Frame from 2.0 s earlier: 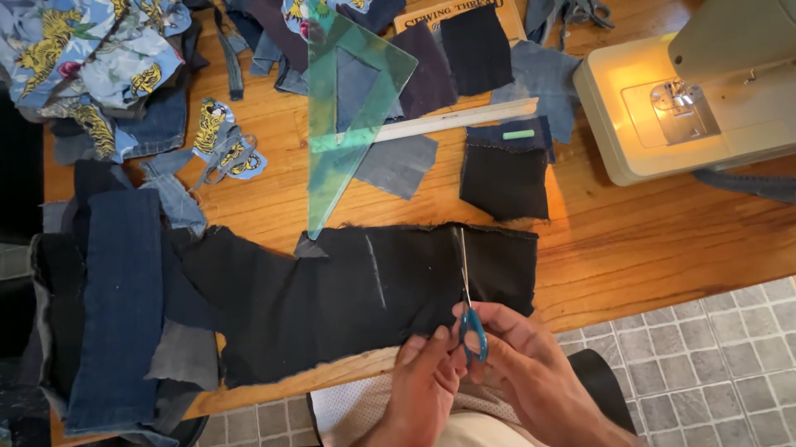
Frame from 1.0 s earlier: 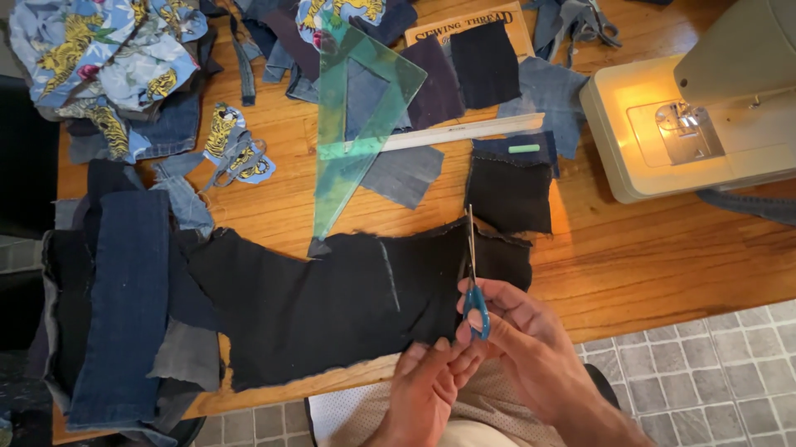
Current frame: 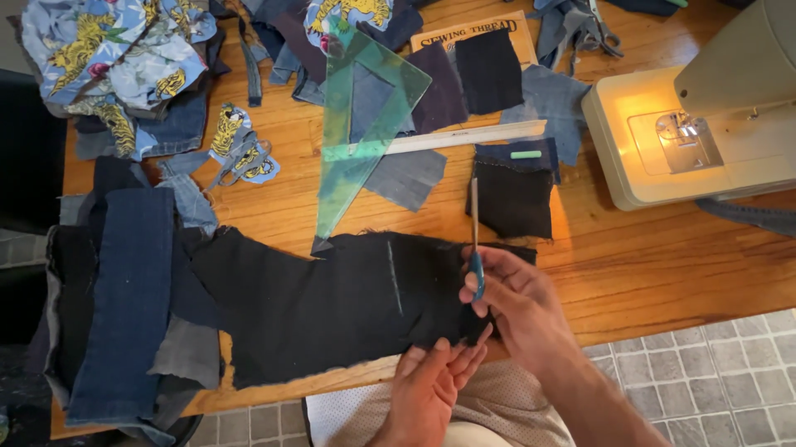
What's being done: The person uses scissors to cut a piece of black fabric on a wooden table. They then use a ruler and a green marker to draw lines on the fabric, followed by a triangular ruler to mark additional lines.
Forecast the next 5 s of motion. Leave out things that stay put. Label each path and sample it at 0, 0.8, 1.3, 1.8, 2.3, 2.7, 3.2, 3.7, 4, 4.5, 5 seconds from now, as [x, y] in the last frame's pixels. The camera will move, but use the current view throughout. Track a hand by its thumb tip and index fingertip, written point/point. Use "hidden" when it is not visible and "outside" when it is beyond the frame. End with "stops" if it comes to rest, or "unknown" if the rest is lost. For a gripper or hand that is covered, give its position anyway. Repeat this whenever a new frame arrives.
blue-handled scissors: [475, 251] [452, 335] [456, 355] [468, 370] [450, 435] [428, 422] [417, 394] [419, 382] [423, 375] [429, 363] [427, 352]
large black fabric piece: [348, 304] [348, 304] [351, 299] [353, 299] [358, 301] [357, 305] [349, 309] [352, 311] [353, 312] [357, 311] [341, 320]
small black fabric square: [510, 261] [554, 273] stops
left hand: [445, 342]/[454, 351] [395, 376]/[385, 345] [394, 368]/[387, 365] [404, 335]/[424, 346] [403, 335]/[417, 351] [405, 343]/[415, 361] [403, 348]/[441, 379] [406, 354]/[453, 358] [412, 357]/[411, 428] [414, 367]/[397, 409] [415, 375]/[413, 417]
right hand: [470, 278]/[466, 262] [457, 370]/[443, 344] [459, 393]/[447, 361] [478, 408]/[459, 374] outside outside/[414, 435] [420, 423]/[403, 405] [424, 415]/[404, 400] [423, 410]/[406, 397] [434, 397]/[419, 375] [433, 390]/[421, 363]

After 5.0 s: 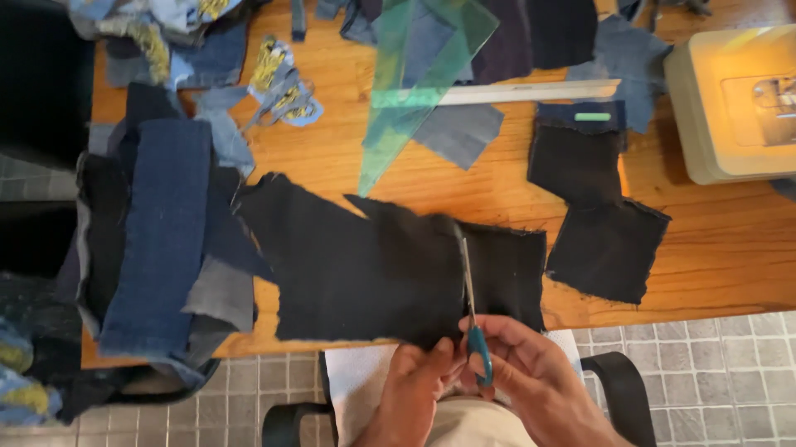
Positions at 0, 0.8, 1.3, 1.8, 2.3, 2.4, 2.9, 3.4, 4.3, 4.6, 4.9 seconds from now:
blue-handled scissors: [473, 317] [472, 287] [472, 275] [480, 261] [489, 233] [496, 230] [604, 217] [509, 271] [581, 185] [579, 184] [585, 188]
large black fabric piece: [386, 276] [366, 270] [366, 271] [373, 269] [375, 270] [376, 272] [381, 270] [405, 252] [412, 248] stops
small black fabric rectangle: [509, 278] [509, 278] [509, 278] [509, 278] [524, 273] [525, 276] [589, 244] [607, 239] stops
left hand: [453, 339]/[449, 380] [450, 348]/[471, 353] [450, 349]/[475, 338] [451, 351]/[465, 345] [444, 344]/[465, 344] [438, 341]/[468, 342] [477, 403]/[480, 388] [480, 281]/[454, 205] [391, 228]/[346, 171] [401, 112]/[365, 103] [380, 167]/[370, 151]
right hand: [480, 355]/[462, 328] [471, 320]/[457, 298] [474, 304]/[456, 288] [477, 290]/[464, 276] [492, 261]/[474, 246] [503, 253]/[483, 241] [595, 256]/[589, 222] [514, 323]/[516, 274] [616, 230]/[602, 228] [596, 221]/[587, 205] [490, 295]/[505, 254]

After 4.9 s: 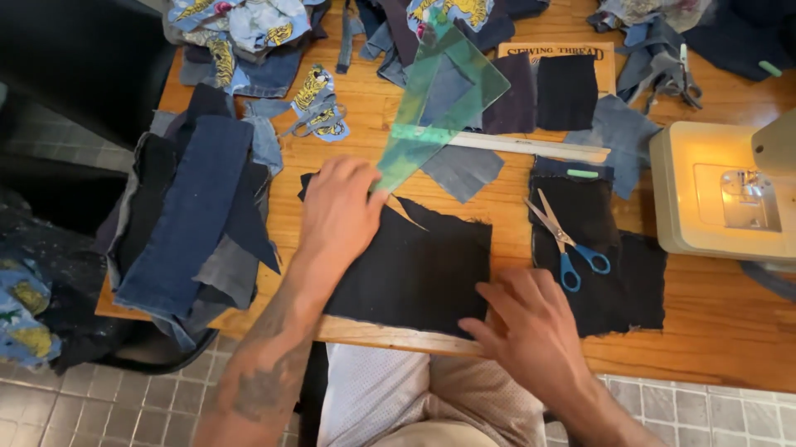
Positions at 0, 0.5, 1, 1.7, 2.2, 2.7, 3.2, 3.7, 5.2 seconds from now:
large black fabric piece: [404, 263] [407, 279] [403, 271] [422, 281] [429, 282] [408, 264] stops
long white ruler: [500, 143] [500, 143] [500, 143] [500, 143] [577, 174] [466, 300] [399, 311] [384, 316] [376, 320]
green transparent triangular ruler: [439, 106] [439, 106] [439, 106] [439, 106] [427, 128] [410, 125] stops
left hand: [386, 192]/[379, 177] [372, 272]/[350, 218] [393, 231]/[394, 217] [442, 315]/[440, 255] [469, 303]/[441, 240] [405, 292]/[379, 197] [383, 287]/[372, 218] [373, 283]/[382, 232] [372, 278]/[377, 231]
right hand: [463, 320]/[481, 285] [489, 310]/[486, 266] [460, 315]/[473, 285] [527, 149]/[527, 129] [588, 170]/[588, 177] [480, 336]/[484, 317] [405, 347]/[412, 343] [383, 349]/[393, 351] [374, 369]/[391, 382]

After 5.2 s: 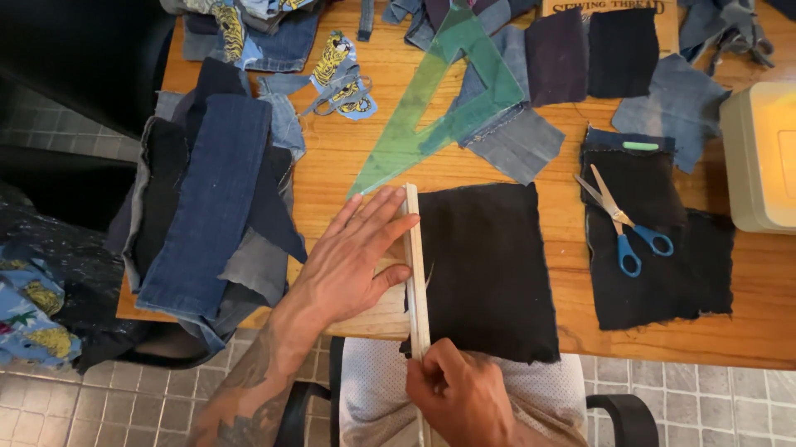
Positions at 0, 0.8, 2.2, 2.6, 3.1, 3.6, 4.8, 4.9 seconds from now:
long white ruler: [419, 313] [452, 307] [525, 276] [546, 267] [542, 273] [543, 279] stops
light green chalk marker: [639, 145] [639, 145] [640, 144] [620, 193] [591, 266] [593, 270] stops
left hand: [412, 269]/[416, 217] [428, 263]/[439, 208] [416, 274]/[410, 255] [425, 256]/[424, 265] [435, 276]/[426, 253] [430, 279]/[423, 253] [421, 271]/[411, 269] [421, 272]/[412, 269]
right hand: [417, 363]/[437, 377] [450, 365]/[462, 337] [644, 145]/[633, 126] [643, 160]/[628, 142] [565, 286]/[563, 275] [566, 288]/[564, 280] stops

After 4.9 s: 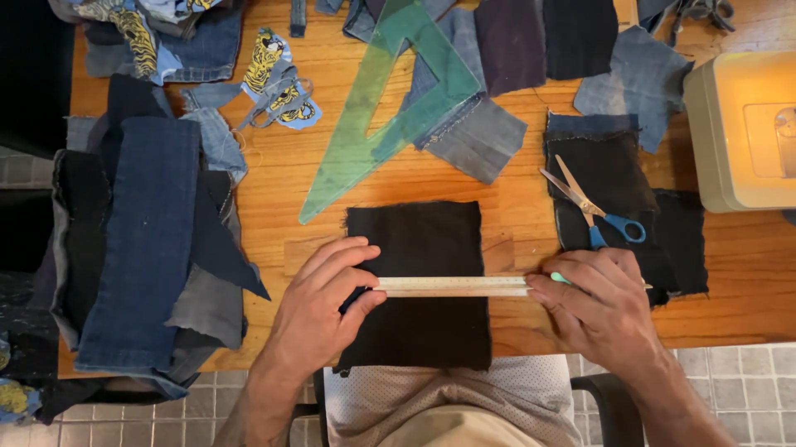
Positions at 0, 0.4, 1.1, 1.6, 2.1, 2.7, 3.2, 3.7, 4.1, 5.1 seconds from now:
large black fabric piece: [417, 286] [417, 286] [417, 286] [417, 286] [417, 286] [404, 262] [398, 246] stops
long white ruler: [511, 287] [512, 288] [503, 288] [499, 288] [502, 290] [524, 279] [503, 316] [503, 324] [498, 325] [494, 327]
light green chalk marker: [561, 278] [572, 265] [398, 268] [392, 257] [495, 221] [546, 256] [517, 293] [521, 301] [515, 303] [439, 289]
left hand: [386, 291]/[376, 288] [386, 290]/[374, 287] [389, 289]/[376, 281] [388, 289]/[375, 280] [384, 289]/[371, 286] [385, 309]/[377, 190] [370, 322]/[374, 286] [373, 330]/[366, 314] stops
right hand: [535, 288]/[532, 285] [556, 284]/[535, 268] [402, 274]/[393, 263] [400, 267]/[398, 265] [503, 242]/[490, 242] [540, 285]/[532, 277] [523, 315]/[509, 317] [526, 322]/[512, 325] [516, 325]/[505, 324] [471, 308]/[446, 294]

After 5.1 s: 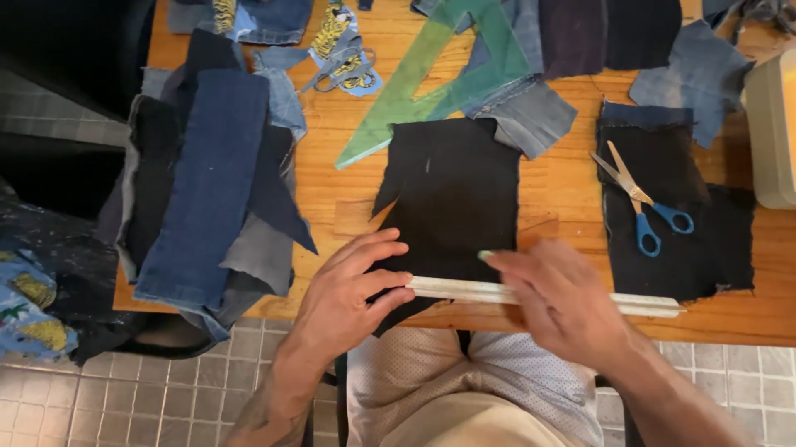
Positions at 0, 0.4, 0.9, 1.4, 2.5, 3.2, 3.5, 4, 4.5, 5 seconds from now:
large black fabric piece: [448, 216] [448, 216] [448, 216] [440, 221] [484, 250] [463, 230] stops
long white ruler: [542, 296] [542, 296] [540, 294] [552, 290] [642, 189] stops
light green chalk marker: [488, 257] [424, 267] [455, 246] [575, 274] [542, 177] [758, 195] [559, 303] [533, 311] [540, 307] [542, 315]
green transparent triangular ruler: [448, 68] [448, 68] [448, 68] hidden [458, 55] [479, 231] [475, 288] [475, 296] [468, 293] [476, 291]
left hand: [414, 289]/[409, 278] [416, 288]/[413, 278] [417, 289]/[413, 278] [411, 265]/[428, 187] [416, 109]/[380, 80] [413, 208]/[417, 174] [438, 266]/[436, 237] [447, 281]/[444, 235] [386, 285]/[375, 219] [396, 277]/[375, 230]
right hand: [518, 277]/[495, 262] [429, 274]/[430, 266] [473, 263]/[469, 244] [569, 298]/[563, 290] [528, 262]/[533, 187] [669, 257]/[712, 217] [556, 341]/[546, 321] [537, 336]/[527, 325] [531, 344]/[527, 321] [533, 345]/[534, 327]

